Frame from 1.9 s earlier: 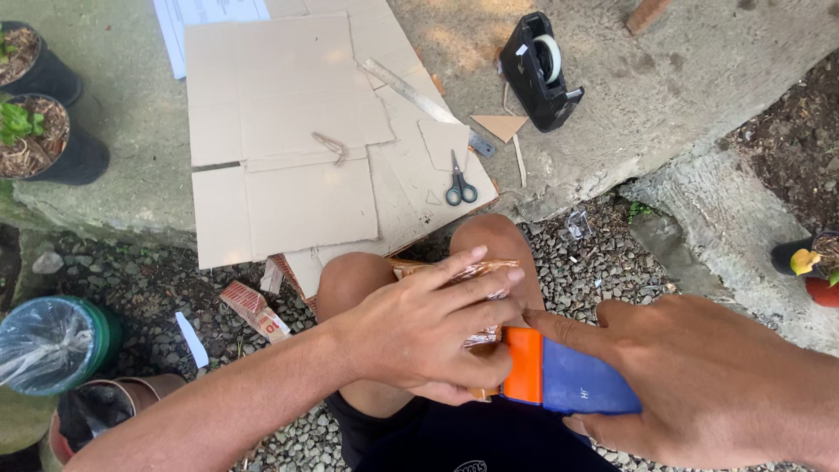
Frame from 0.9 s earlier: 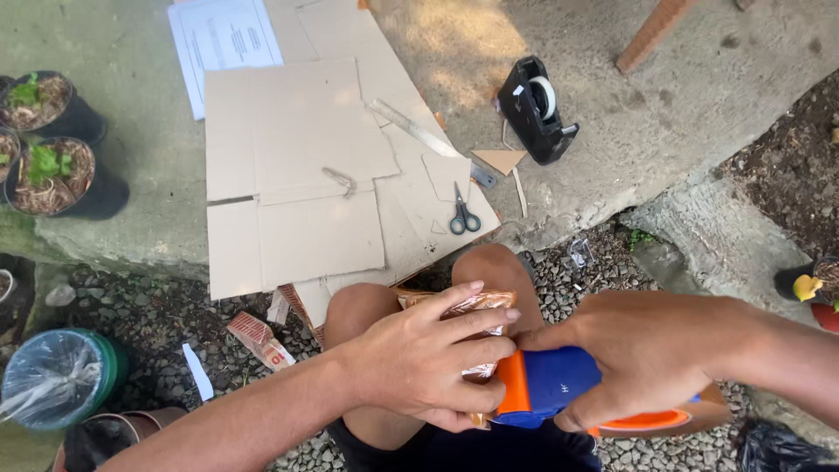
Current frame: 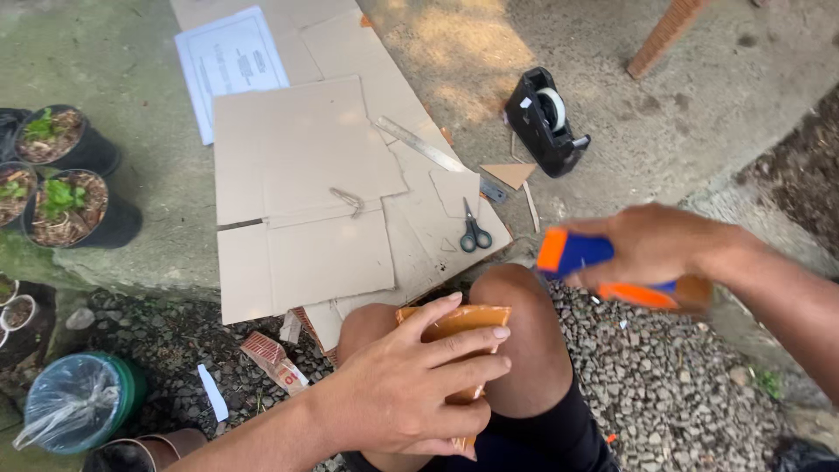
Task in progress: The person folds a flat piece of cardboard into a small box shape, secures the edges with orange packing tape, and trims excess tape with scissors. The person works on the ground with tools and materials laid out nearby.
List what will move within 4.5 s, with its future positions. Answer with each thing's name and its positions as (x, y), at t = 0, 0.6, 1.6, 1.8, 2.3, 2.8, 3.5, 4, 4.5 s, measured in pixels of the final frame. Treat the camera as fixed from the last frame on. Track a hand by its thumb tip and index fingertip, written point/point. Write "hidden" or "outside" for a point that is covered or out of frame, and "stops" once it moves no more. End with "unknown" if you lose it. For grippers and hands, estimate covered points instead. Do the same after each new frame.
cardboard box with orange tape: (461, 357) (448, 339) (447, 371) (447, 368) (458, 359) (489, 352) (460, 361) (441, 395) (438, 391)
orange and blue packing tape dispenser: (613, 269) (456, 149) (451, 167) stops
left hand: (464, 464)/(468, 420) (452, 441)/(470, 392) outside/(364, 333) outside/(369, 335) (500, 451)/(371, 332) (468, 403)/(508, 278) (456, 354)/(443, 284) (391, 425)/(357, 283) (430, 395)/(415, 338)
right hand: (574, 289)/(564, 233) (434, 170)/(449, 125) (489, 463)/(439, 380) (484, 460)/(434, 383) (474, 448)/(476, 337) (523, 429)/(507, 327) (479, 348)/(456, 269) (469, 338)/(449, 305) (497, 353)/(460, 311)

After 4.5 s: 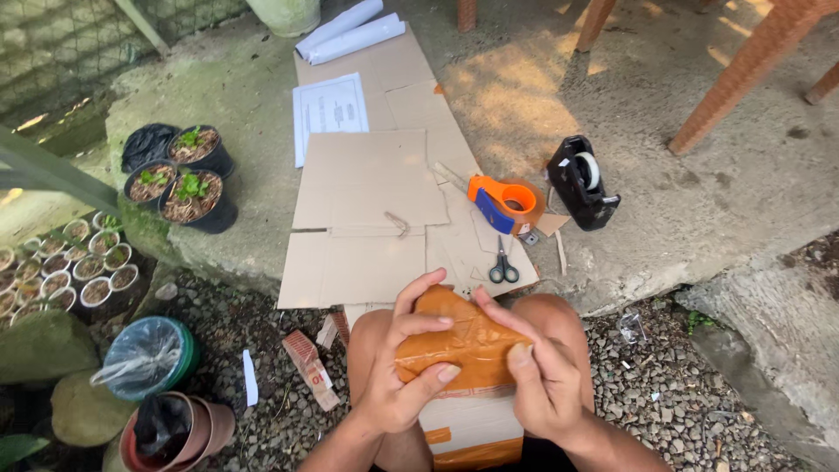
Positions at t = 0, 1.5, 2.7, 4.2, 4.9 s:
cardboard box with orange tape: (461, 370) (391, 260) (374, 264) stops
orange and blue packing tape dispenser: (505, 205) (514, 200) (536, 397) (509, 371) (472, 315)
left hand: (454, 369)/(450, 318) (402, 268)/(419, 230) (503, 301)/(488, 267) (462, 258)/(464, 260) (457, 262)/(455, 265)
right hand: (517, 347)/(491, 307) (498, 222)/(523, 202) (528, 421)/(532, 397) (501, 398)/(513, 372) (468, 332)/(481, 326)

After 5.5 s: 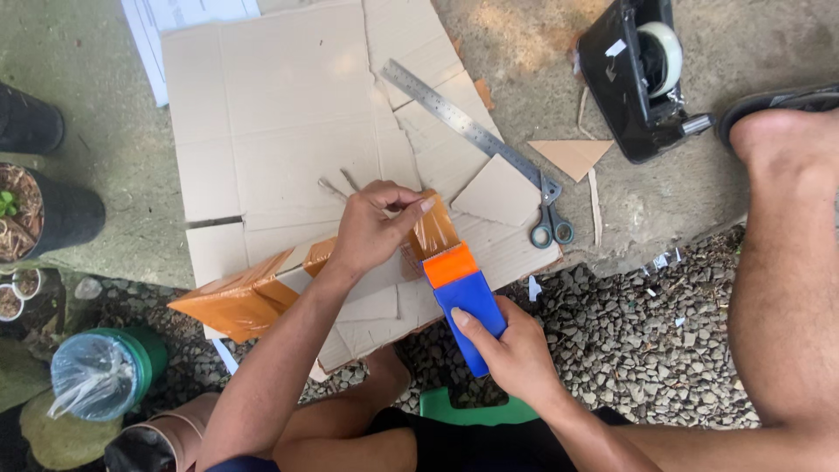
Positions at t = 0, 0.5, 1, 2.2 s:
cardboard box with orange tape: (321, 269) (321, 269) (321, 269) (308, 282)
left hand: (425, 202)/(423, 201) (428, 202)/(426, 201) (431, 204)/(427, 203) (425, 243)/(441, 206)
right hand: (459, 315)/(470, 314) (461, 311)/(472, 311) (460, 308)/(470, 310) (444, 333)/(492, 290)

